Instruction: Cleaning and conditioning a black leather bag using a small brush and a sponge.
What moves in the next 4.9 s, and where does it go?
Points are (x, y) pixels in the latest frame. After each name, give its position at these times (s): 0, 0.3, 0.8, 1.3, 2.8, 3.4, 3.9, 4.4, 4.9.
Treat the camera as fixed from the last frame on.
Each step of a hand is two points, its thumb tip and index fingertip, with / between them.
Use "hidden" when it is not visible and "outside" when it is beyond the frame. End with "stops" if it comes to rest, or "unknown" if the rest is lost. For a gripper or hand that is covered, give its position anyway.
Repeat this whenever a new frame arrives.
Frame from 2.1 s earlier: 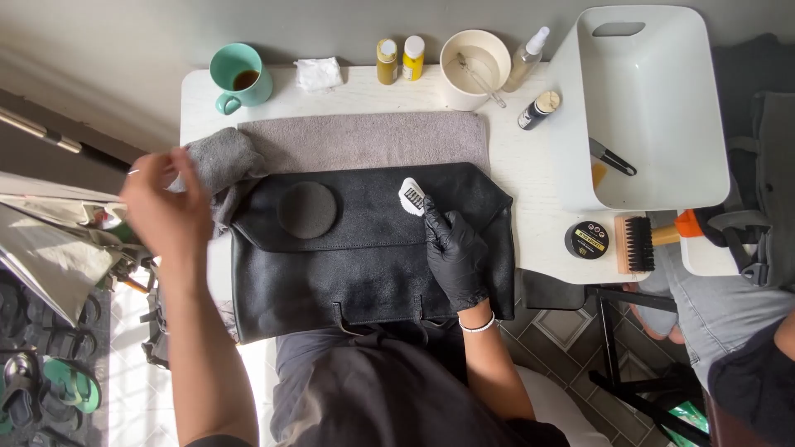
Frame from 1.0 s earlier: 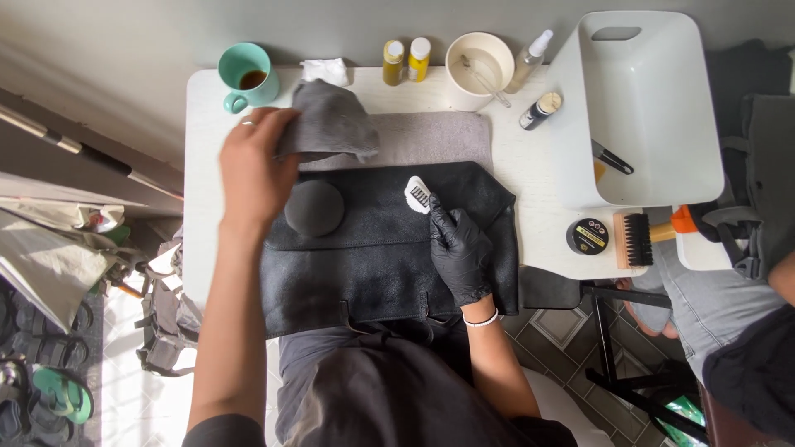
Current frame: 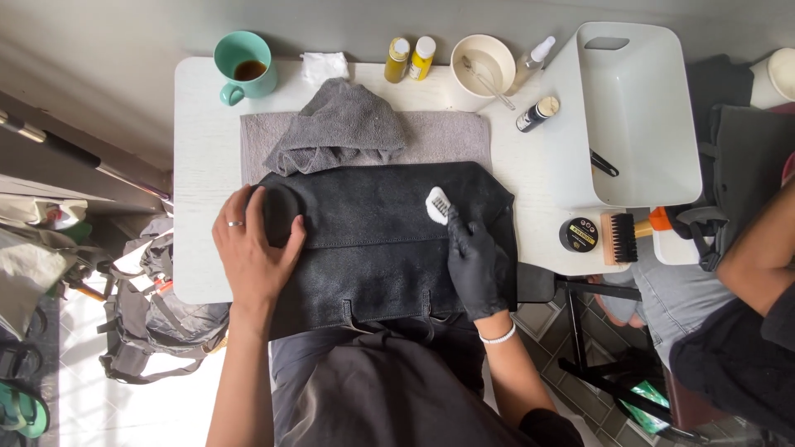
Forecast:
round black sponge: (278, 214) (275, 210) (257, 205) (248, 206) (218, 196) (221, 193) (220, 195) (212, 200) (216, 193)
small brush with white pad: (441, 207) (366, 194) (379, 198) (366, 215) (293, 173) (311, 176) (277, 225) (269, 227) (257, 195)
left hand: (300, 218)/(263, 190) (296, 216)/(254, 188) (271, 207)/(231, 186) (247, 204)/(220, 188) (177, 209)/(209, 184) (180, 206)/(208, 184) (178, 207)/(209, 186) (166, 211)/(204, 185) (173, 207)/(208, 186)
right hand: (458, 234)/(449, 214) (383, 218)/(376, 206) (397, 218)/(388, 208) (388, 235)/(378, 222) (320, 199)/(304, 185) (339, 200)/(320, 182) (308, 241)/(292, 234) (298, 248)/(288, 236) (289, 219)/(268, 200)

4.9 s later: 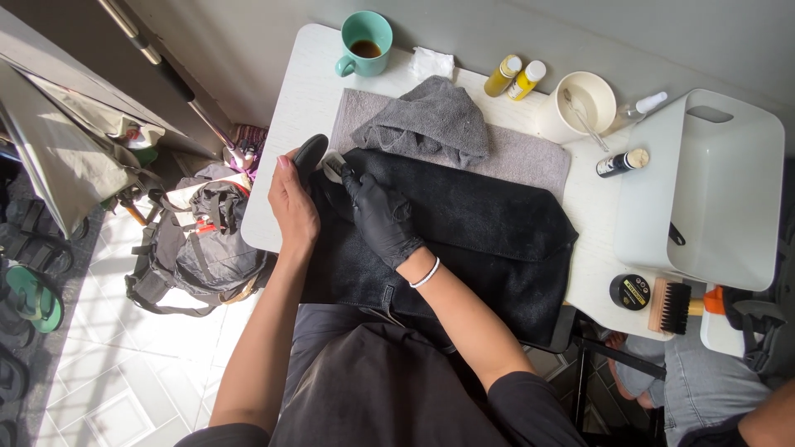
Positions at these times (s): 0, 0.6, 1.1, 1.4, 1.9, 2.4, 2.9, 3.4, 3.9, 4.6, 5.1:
round black sponge: (309, 155) (320, 157) (324, 159) (326, 160) (328, 160) (325, 161) (328, 162) stops
small brush with white pad: (337, 168) (368, 196) (359, 190) (399, 226) (359, 168) (387, 213) (374, 183) (379, 198) (389, 195) (410, 224) (385, 175)
left hand: (279, 156)/(309, 147) (293, 158)/(316, 148) (300, 159)/(317, 152) (299, 163)/(321, 161) (304, 161)/(317, 156) (300, 162)/(318, 160) (302, 161)/(319, 158) (305, 161)/(322, 157) (301, 159)/(320, 156) (308, 159)/(324, 157) (308, 161)/(324, 162)
right hand: (358, 199)/(345, 175) (382, 225)/(378, 208) (377, 227)/(363, 195) (413, 255)/(413, 240) (377, 191)/(364, 172) (402, 242)/(393, 221) (391, 203)/(381, 192) (387, 223)/(384, 204) (399, 224)/(395, 207) (419, 253)/(415, 234) (394, 200)/(392, 178)

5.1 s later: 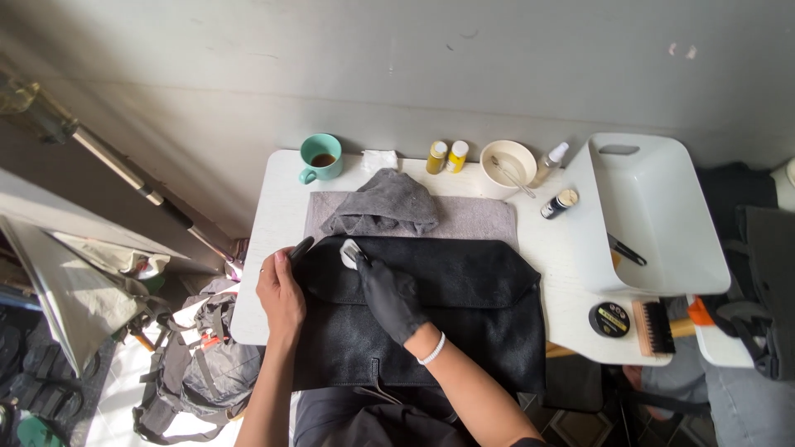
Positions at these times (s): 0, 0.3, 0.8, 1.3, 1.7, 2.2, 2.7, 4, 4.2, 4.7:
round black sponge: (301, 250) (304, 251) (310, 250) (306, 252) (310, 253) (310, 253) (313, 255) (319, 261) stops
small brush with white pad: (352, 255) (344, 258) (392, 297) (350, 252) (397, 297) (368, 251) (393, 277) (423, 302) (409, 281) (393, 259)
left hand: (277, 254)/(295, 252) (282, 256)/(297, 253) (288, 255)/(300, 251) (286, 252)/(295, 251) (295, 252)/(300, 251) (297, 252)/(300, 250) (305, 254)/(305, 251) (321, 264)/(309, 251) (325, 265)/(310, 253) (330, 265)/(310, 252)
right hand: (363, 274)/(358, 255) (360, 280)/(359, 272) (405, 324)/(399, 306) (367, 277)/(358, 264) (408, 327)/(402, 313) (380, 277)/(371, 260) (401, 304)/(402, 290) (431, 330)/(431, 318) (418, 308)/(416, 289) (397, 281)/(398, 271)

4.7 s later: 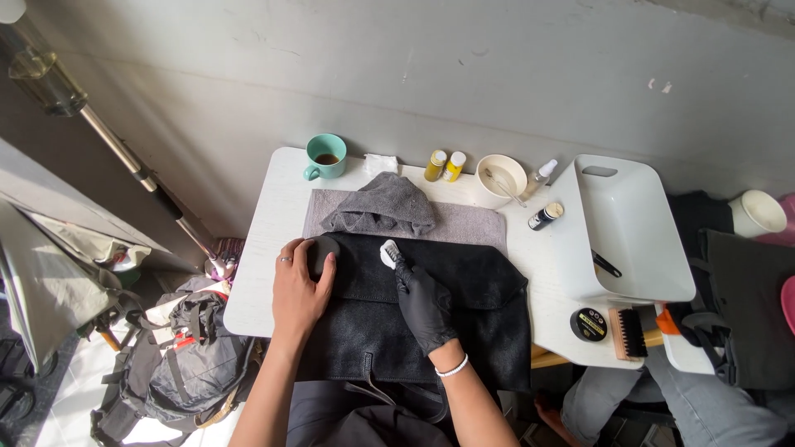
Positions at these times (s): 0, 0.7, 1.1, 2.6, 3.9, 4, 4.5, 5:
small brush with white pad: (391, 255) (407, 272) (398, 256) (422, 298) (421, 293) (420, 286) (411, 266) (425, 294)
right hand: (395, 276)/(395, 267) (413, 299)/(414, 288) (407, 283)/(402, 259) (427, 328)/(427, 320) (426, 325)/(427, 303) (426, 317)/(425, 291) (418, 292)/(413, 277) (432, 323)/(428, 309)

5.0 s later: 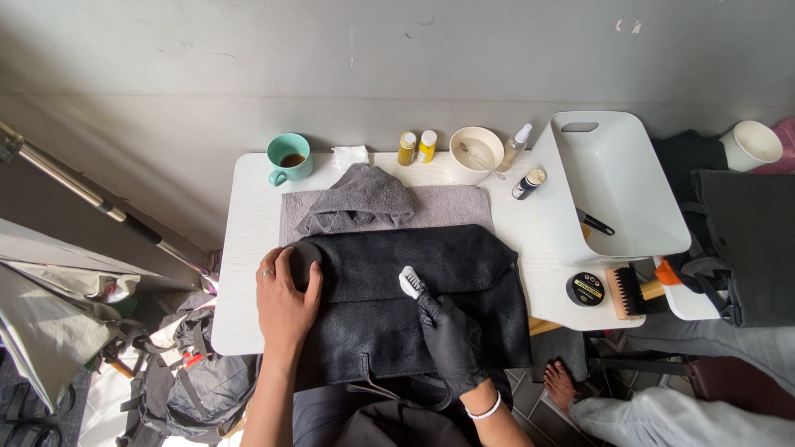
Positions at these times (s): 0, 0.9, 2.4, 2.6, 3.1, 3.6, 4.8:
small brush with white pad: (412, 283) (406, 279) (384, 280) (356, 266) (387, 289) (355, 263) (346, 246)
right hand: (424, 311)/(418, 297) (415, 307)/(413, 288) (392, 297)/(394, 300) (366, 289)/(365, 286) (403, 318)/(397, 301) (370, 290)/(365, 279) (359, 266)/(358, 267)

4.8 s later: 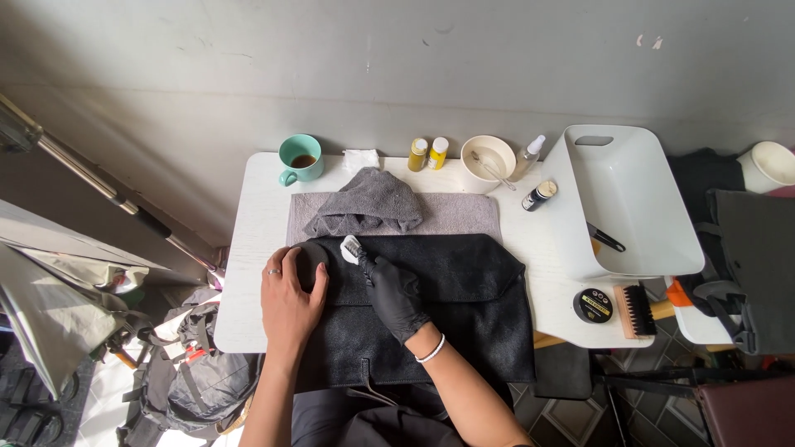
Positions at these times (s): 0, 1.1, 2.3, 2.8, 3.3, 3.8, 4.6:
small brush with white pad: (353, 250) (412, 272) (405, 284) (463, 272) (396, 264) (437, 307) (406, 250)
right hand: (365, 270)/(364, 271) (420, 291)/(425, 291) (409, 305)/(417, 314) (468, 289)/(473, 301) (402, 283)/(411, 294) (448, 337)/(449, 329) (412, 269)/(420, 282)

